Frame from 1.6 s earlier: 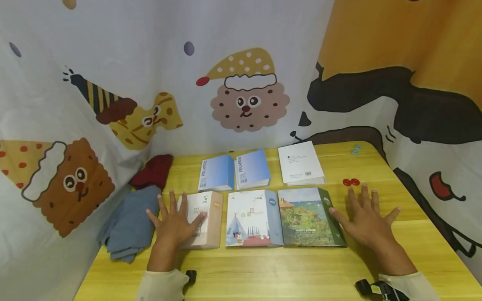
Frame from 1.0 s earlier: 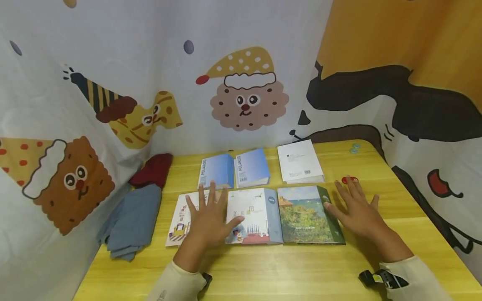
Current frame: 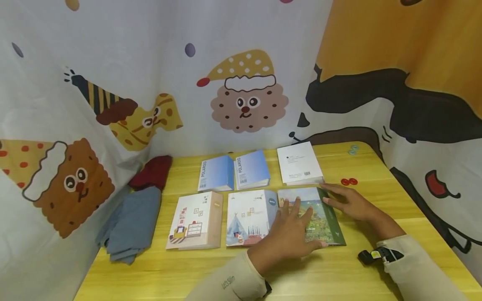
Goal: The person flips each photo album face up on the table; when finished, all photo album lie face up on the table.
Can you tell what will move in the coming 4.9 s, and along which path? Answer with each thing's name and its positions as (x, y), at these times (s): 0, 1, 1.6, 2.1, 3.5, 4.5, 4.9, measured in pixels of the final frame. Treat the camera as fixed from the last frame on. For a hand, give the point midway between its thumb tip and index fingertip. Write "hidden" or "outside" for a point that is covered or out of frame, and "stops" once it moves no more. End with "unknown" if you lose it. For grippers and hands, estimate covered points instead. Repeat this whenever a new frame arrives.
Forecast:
green landscape photo album: (310, 217) (310, 217) (323, 211) (332, 209) (316, 216) stops
left hand: (321, 224) (329, 230) (337, 221) (332, 215) (309, 217) (306, 221) (303, 221)
right hand: (324, 193) (326, 196) (337, 186) (338, 188) (320, 208) (319, 207) (316, 205)

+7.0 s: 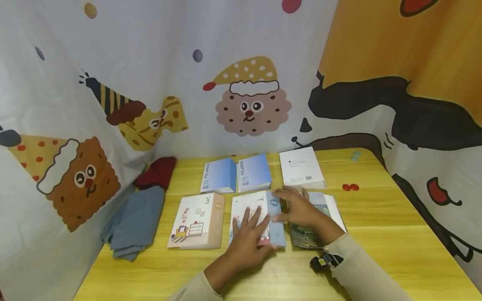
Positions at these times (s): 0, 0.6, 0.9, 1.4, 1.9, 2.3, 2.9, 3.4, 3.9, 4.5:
photo album with tent illustration: (257, 219) (266, 212) (264, 214) (259, 213) (256, 213) (255, 212) (255, 214) (254, 216) (257, 220) (258, 221)
left hand: (276, 230) (266, 221) (260, 219) (252, 218) (247, 217) (244, 215) (242, 213) (243, 215) (246, 220) (225, 218)
right hand: (274, 206) (276, 196) (273, 196) (265, 201) (263, 205) (262, 207) (260, 215) (259, 220) (262, 223) (251, 221)

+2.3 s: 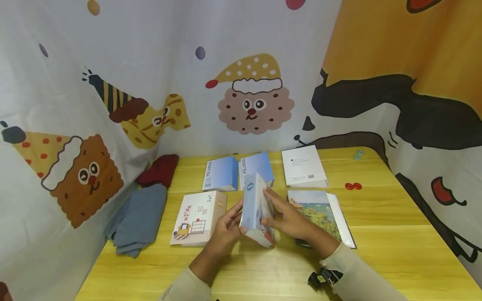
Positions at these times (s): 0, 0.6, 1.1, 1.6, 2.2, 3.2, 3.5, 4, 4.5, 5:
left hand: (246, 213) (244, 211) (245, 213) (248, 218) (228, 216) (217, 229) (217, 229) (217, 229) (210, 224) (203, 216)
right hand: (264, 206) (262, 213) (261, 218) (264, 221) (253, 219) (223, 207) (222, 210) (220, 211) (220, 206) (219, 194)

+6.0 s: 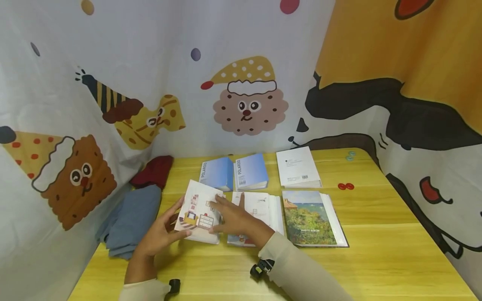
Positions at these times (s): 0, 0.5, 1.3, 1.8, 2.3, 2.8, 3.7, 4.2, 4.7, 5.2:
white photo album: (298, 167) (298, 167) (298, 167) (298, 167) (298, 167) (298, 167) (301, 160) (298, 158) (291, 161) (295, 166)
left hand: (188, 214) (192, 222) (222, 207) (258, 194) (288, 182) (302, 181) (307, 176) (299, 163) (293, 162) (289, 164)
right hand: (210, 216) (211, 221) (258, 201) (293, 191) (311, 179) (311, 174) (319, 166) (313, 165) (309, 174) (308, 175)

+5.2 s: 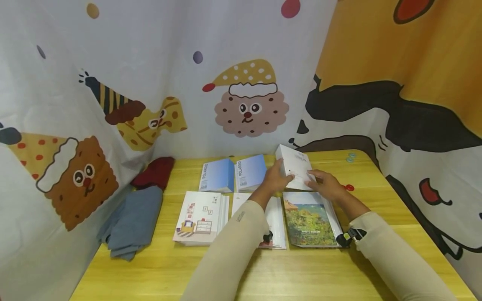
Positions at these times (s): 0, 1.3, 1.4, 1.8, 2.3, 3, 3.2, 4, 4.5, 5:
blue Polaroid photo album: (252, 173) (252, 173) (252, 173) (251, 172) (251, 172) (256, 164) (254, 162) (250, 169) (254, 172) (255, 174)
left hand: (289, 166) (277, 167) (269, 165) (254, 171) (254, 179) (256, 170) (256, 167) (246, 170) (246, 175) (248, 169)
right hand: (309, 176) (290, 175) (283, 174) (266, 171) (262, 177) (266, 165) (263, 164) (260, 177) stops

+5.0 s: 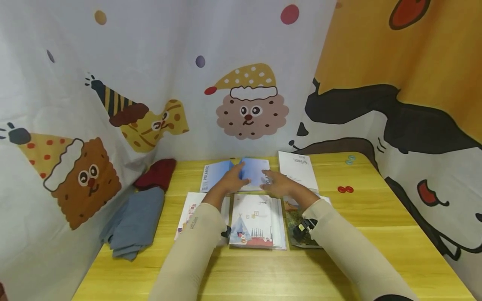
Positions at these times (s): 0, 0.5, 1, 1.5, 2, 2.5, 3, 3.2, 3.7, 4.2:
left hand: (248, 170) (226, 170) (222, 182) (223, 182) (223, 181) (220, 173) (213, 168) (208, 170) (203, 171) (200, 176)
right hand: (262, 178) (245, 175) (228, 188) (226, 189) (227, 188) (226, 181) (222, 176) (221, 182) (222, 182) (227, 181)

